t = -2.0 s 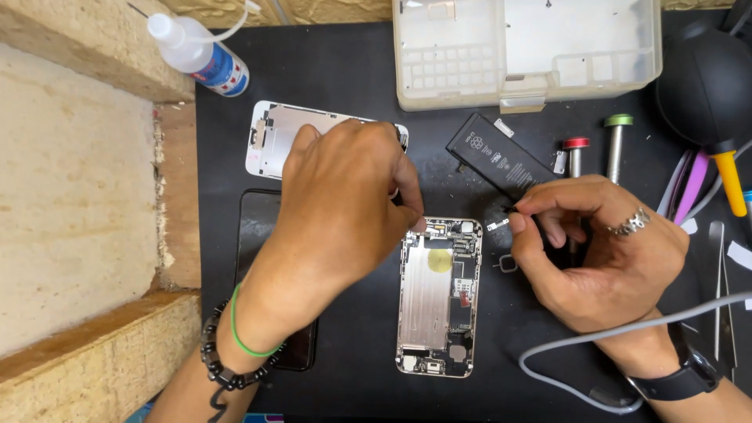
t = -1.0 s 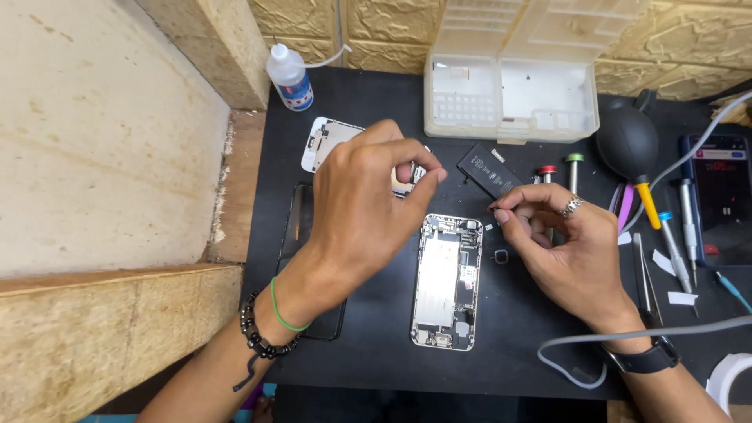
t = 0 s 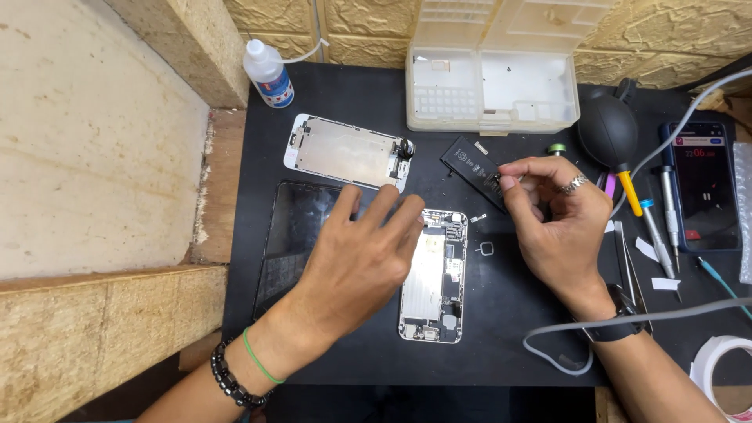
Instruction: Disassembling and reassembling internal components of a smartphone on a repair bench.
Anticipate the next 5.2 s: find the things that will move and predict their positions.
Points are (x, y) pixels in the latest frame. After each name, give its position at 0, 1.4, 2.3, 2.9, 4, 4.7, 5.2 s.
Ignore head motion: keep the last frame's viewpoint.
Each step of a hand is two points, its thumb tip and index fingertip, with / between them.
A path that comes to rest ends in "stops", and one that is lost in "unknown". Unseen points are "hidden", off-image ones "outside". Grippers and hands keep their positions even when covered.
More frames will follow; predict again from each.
small black flex cable component: (498, 175) (493, 185) (437, 209) (432, 207) hidden hidden hidden
left hand: (411, 213)/(402, 232) (422, 220)/(418, 213) (419, 197)/(425, 203) (421, 192)/(424, 201) (381, 197)/(387, 188) (398, 173)/(399, 182) (397, 175)/(399, 184)
right hand: (509, 175)/(506, 172) (504, 182)/(504, 181) (451, 217)/(451, 204) (431, 218)/(446, 206) (423, 217)/(422, 213) (430, 221)/(421, 211) (425, 224)/(419, 216)

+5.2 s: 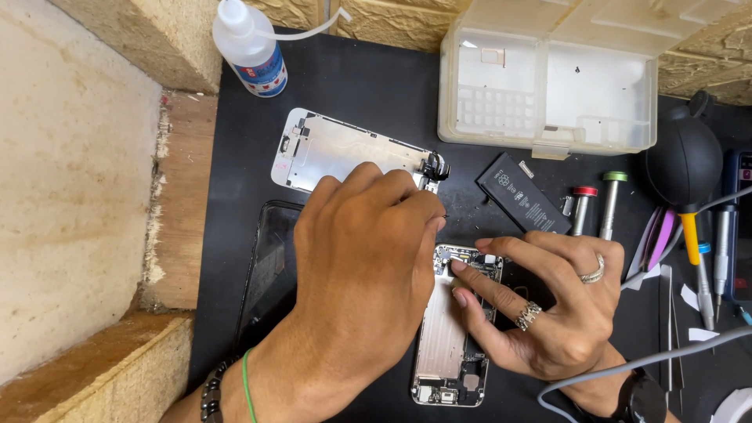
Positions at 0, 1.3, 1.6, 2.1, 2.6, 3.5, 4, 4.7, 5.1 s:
small black flex cable component: hidden (474, 234) (482, 256) (464, 226) (461, 229) (454, 219) (458, 222) stops
left hand: (432, 214)/(433, 226) (472, 236)/(470, 235) (478, 252)/(478, 257) (451, 222)/(452, 231) (444, 223)/(449, 235) (439, 215)/(443, 228) (443, 218)/(446, 231) stops
right hand: (462, 279)/(454, 267) (515, 257)/(518, 237) (491, 281)/(515, 249) (541, 283)/(461, 289) (534, 281)/(445, 283) (531, 275)/(454, 288) (528, 278)/(465, 284) (568, 288)/(461, 282) (472, 292)/(456, 283)

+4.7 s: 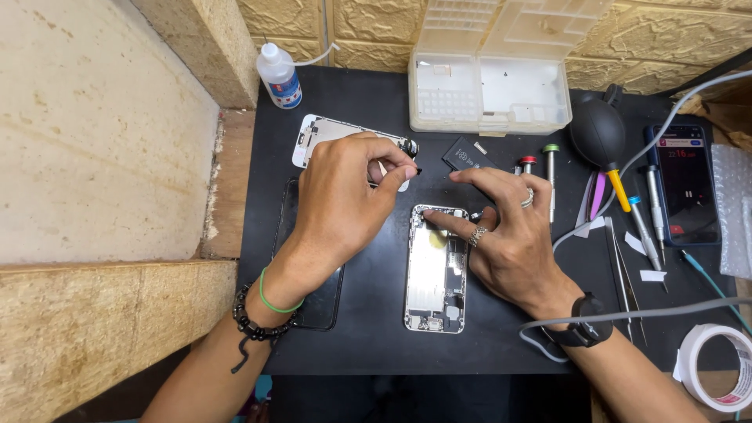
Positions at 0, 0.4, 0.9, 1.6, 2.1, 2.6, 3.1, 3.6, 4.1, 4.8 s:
small black flex cable component: (418, 170) (417, 171) (418, 173) (417, 172) (417, 172) (417, 173) (417, 174) (417, 175) (430, 192) (424, 194)
left hand: (407, 168)/(413, 178) (404, 168)/(410, 179) (405, 172)/(411, 182) (404, 171)/(409, 182) (400, 171)/(410, 180) (402, 171)/(410, 180) (404, 170)/(411, 180) (403, 170)/(410, 182) (419, 187)/(424, 196) (412, 187)/(418, 197)
right hand: (498, 205)/(423, 210) (434, 221)/(420, 211) (477, 208)/(418, 210) (439, 224)/(419, 211) (440, 222)/(416, 210) (465, 216)/(421, 211) (445, 219)/(418, 212) (452, 222)/(422, 215) (455, 201)/(453, 196) (448, 202)/(447, 191)

